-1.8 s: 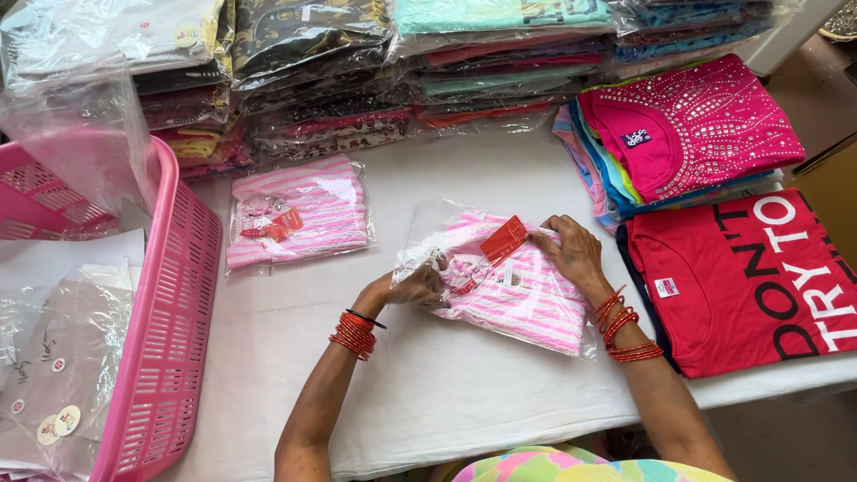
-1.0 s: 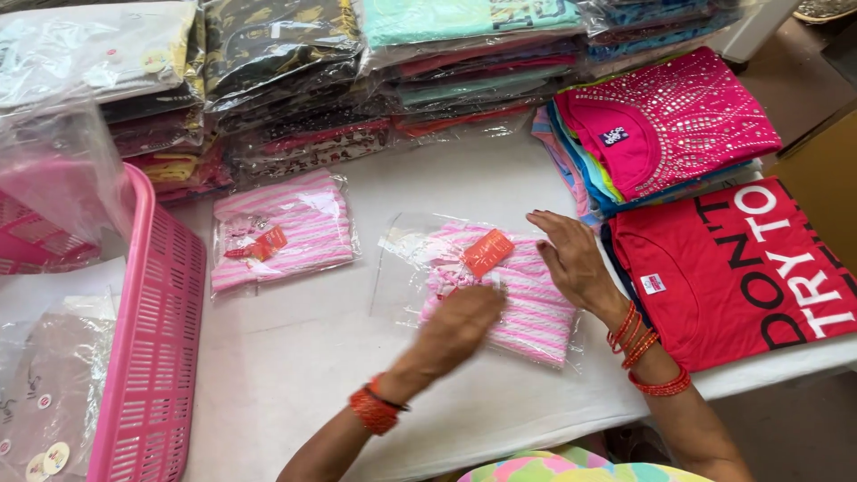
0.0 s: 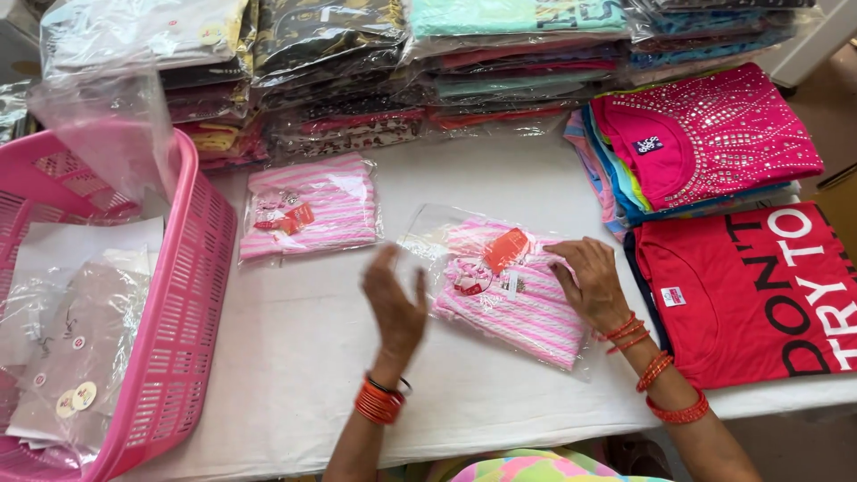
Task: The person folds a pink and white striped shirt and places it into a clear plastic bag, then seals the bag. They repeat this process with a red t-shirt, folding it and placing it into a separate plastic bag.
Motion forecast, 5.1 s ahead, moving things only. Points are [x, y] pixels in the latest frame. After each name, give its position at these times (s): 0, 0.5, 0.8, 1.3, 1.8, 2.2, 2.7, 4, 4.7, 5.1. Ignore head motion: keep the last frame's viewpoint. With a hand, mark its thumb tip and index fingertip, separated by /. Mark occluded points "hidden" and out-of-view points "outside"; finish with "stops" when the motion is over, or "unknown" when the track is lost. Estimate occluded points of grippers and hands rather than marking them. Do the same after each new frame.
pink and white striped shirt in clear bag: [506, 288] [492, 264] [494, 254] [501, 255] [513, 257] [505, 253] [506, 244] [505, 242] [497, 223] [495, 222]
left hand: [425, 271]/[402, 251] [434, 334]/[447, 343] [484, 336]/[500, 322] [513, 306]/[517, 282] [513, 289]/[529, 271] [527, 282]/[522, 243] [525, 248]/[519, 230] [525, 276]/[489, 231] [500, 263]/[485, 227] [499, 304]/[487, 268]
right hand: [551, 267]/[549, 247] [558, 270]/[543, 243] [541, 299]/[546, 264] [527, 347]/[528, 341] [462, 372]/[453, 347] [484, 307]/[506, 268] [505, 285]/[525, 243] [506, 277]/[532, 239] [500, 242]/[524, 208] [485, 263]/[524, 214]

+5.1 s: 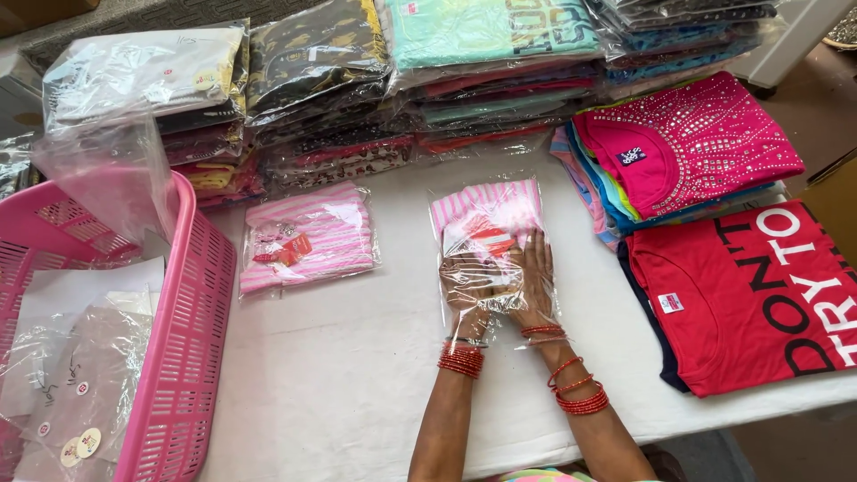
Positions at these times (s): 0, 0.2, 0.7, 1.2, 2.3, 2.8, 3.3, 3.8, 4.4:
pink and white striped shirt in clear bag: [490, 244] [493, 246] [499, 266] [521, 288] [498, 259] [491, 253] [478, 262] [488, 255] [481, 259]
left hand: [499, 326]/[485, 290] [504, 345]/[491, 311] [497, 351]/[489, 318] [481, 333]/[477, 305] [408, 289]/[412, 261] [477, 262]/[452, 224] [453, 313]/[423, 286] [449, 313]/[460, 310] [379, 291]/[387, 268]
right hand: [484, 284]/[518, 233] [495, 278]/[515, 237] [491, 308]/[521, 268] [492, 396]/[491, 355] [451, 438]/[441, 394] [517, 249]/[516, 209] [517, 236]/[520, 213] [405, 254]/[414, 237] [494, 169]/[483, 159]

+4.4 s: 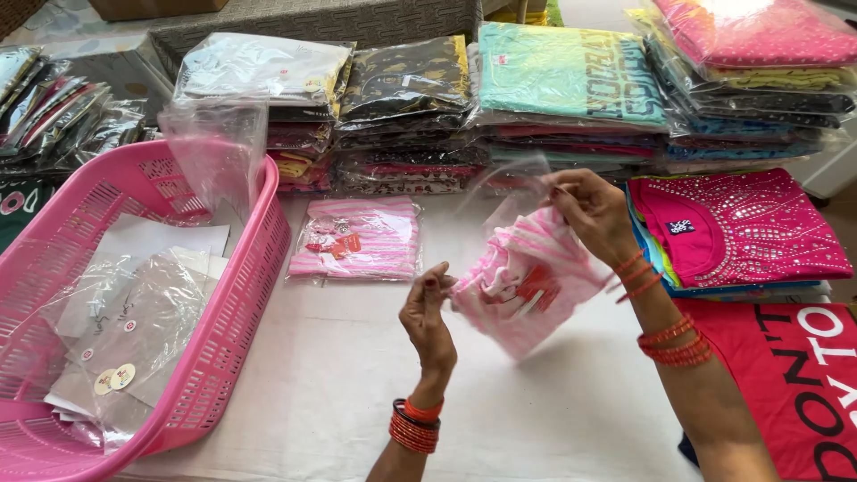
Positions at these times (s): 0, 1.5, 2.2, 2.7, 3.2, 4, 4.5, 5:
pink and white striped shirt in clear bag: [528, 274] [535, 314] [499, 334] [493, 336] [379, 231] [355, 214] stops
left hand: [430, 283]/[440, 266] [463, 291]/[455, 290] [423, 280]/[414, 268] [467, 272]/[466, 275] [327, 208]/[336, 211] [305, 206]/[297, 213] [337, 189]/[314, 180] [348, 195]/[326, 175]
right hand: [554, 198]/[546, 188] [595, 268]/[589, 253] [509, 252]/[511, 241] [482, 242]/[483, 227] [475, 209]/[465, 212] [399, 227]/[409, 201] [396, 225]/[407, 198] [411, 239]/[419, 210]

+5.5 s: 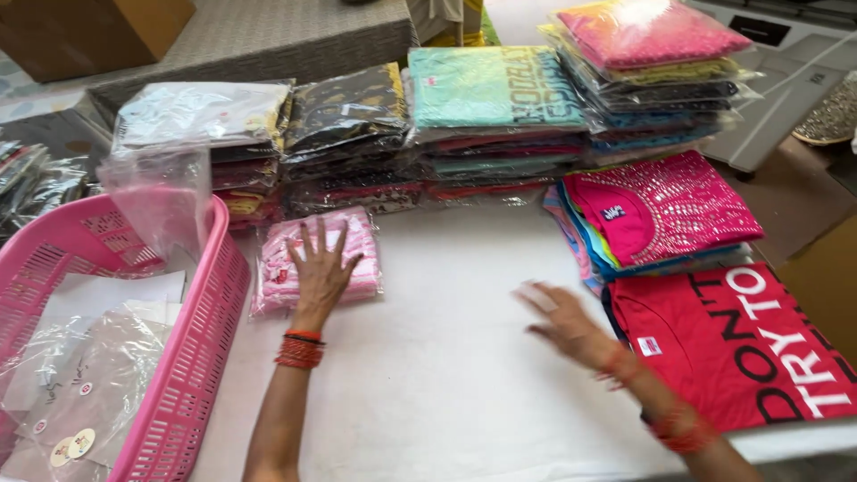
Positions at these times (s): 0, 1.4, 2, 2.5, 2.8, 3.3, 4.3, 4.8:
clear plastic bag: hidden [162, 187] [180, 172] [188, 173] [190, 169] [180, 156] [505, 291] [478, 312]
left hand: [363, 255]/[344, 220] [234, 195]/[188, 168] [225, 187]/[218, 191] [245, 188]/[226, 193] [224, 174]/[227, 196] [245, 146]/[239, 130] [503, 367]/[490, 368] [534, 384]/[513, 368]
right hand: [530, 330]/[521, 292] [728, 369]/[731, 354] [730, 361]/[734, 346] [726, 362]/[734, 347] [730, 365]/[739, 349] [724, 361]/[732, 348] [619, 374]/[632, 334] [589, 370]/[601, 334]

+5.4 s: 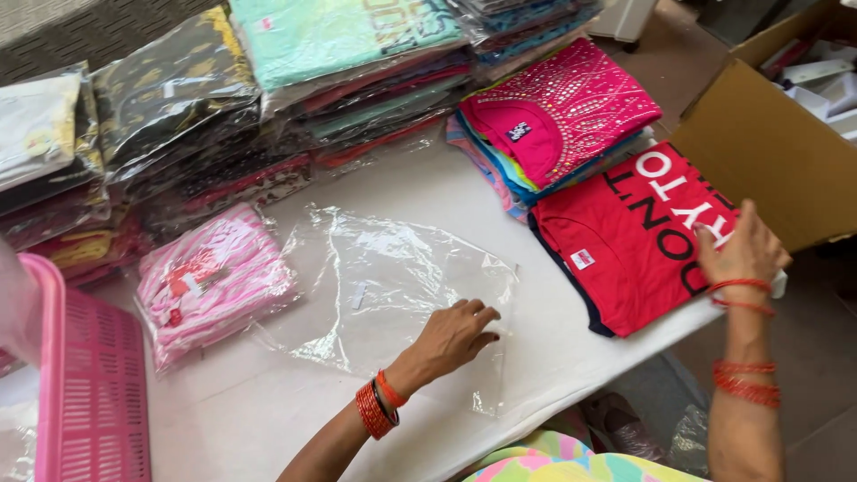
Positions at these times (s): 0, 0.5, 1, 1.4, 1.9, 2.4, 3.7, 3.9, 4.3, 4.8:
clear plastic bag: [395, 297] [375, 296] [375, 296] [375, 296] [375, 296] [375, 296] [374, 305] [381, 305] [380, 302] [374, 298]
red t-shirt with lettering: [640, 238] [657, 231] [565, 239] [592, 274] [450, 291] [444, 295] [463, 259] [523, 234] [586, 225] [530, 299]
left hand: [495, 341]/[492, 318] [644, 307]/[628, 242] [546, 251]/[548, 234] [565, 240]/[590, 225] [375, 296]/[390, 278] [446, 357]/[408, 342] [477, 343]/[470, 321] [491, 352]/[468, 326] [476, 340]/[465, 330] [473, 363]/[466, 329]
right hand: [691, 236]/[740, 210] [735, 217]/[749, 216] [592, 232]/[590, 202] [621, 174]/[559, 182] [551, 233]/[501, 252] [511, 275]/[503, 265] [530, 262]/[507, 242] [598, 239]/[574, 213] [665, 226]/[641, 205] [630, 289]/[585, 269]

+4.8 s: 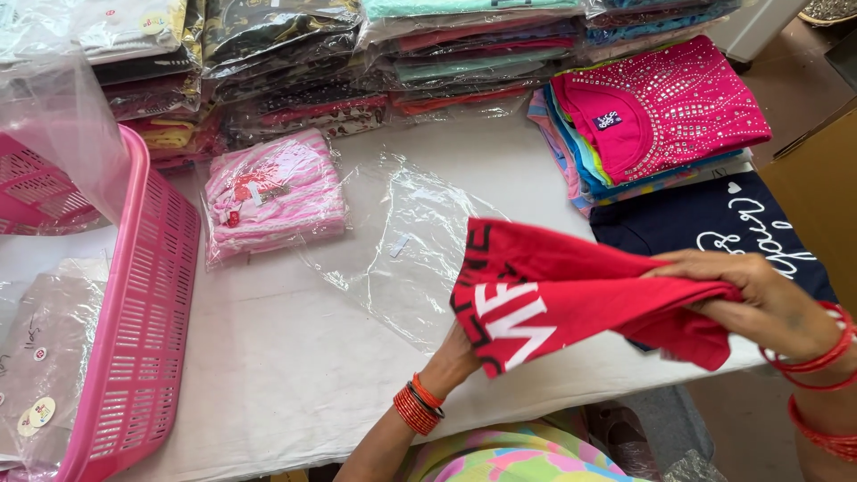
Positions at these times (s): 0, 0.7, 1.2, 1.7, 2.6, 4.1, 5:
clear plastic bag: [422, 254] [421, 242] [436, 263] [437, 262] [463, 266] [470, 248] [474, 240]
red t-shirt with lettering: [583, 295] [584, 301] [608, 275] [612, 268] [527, 290] [476, 233] [473, 227]
left hand: [504, 342]/[508, 307] [457, 286]/[469, 254] [491, 316]/[507, 244] [512, 307]/[509, 222] [533, 343]/[557, 276] [542, 343]/[567, 283] [555, 349]/[581, 282]
right hand: [698, 311]/[654, 278] [666, 328]/[644, 306] [685, 278]/[657, 250] [702, 283]/[665, 246] [608, 330]/[579, 297] [547, 245]/[550, 217] [495, 299]/[472, 271]

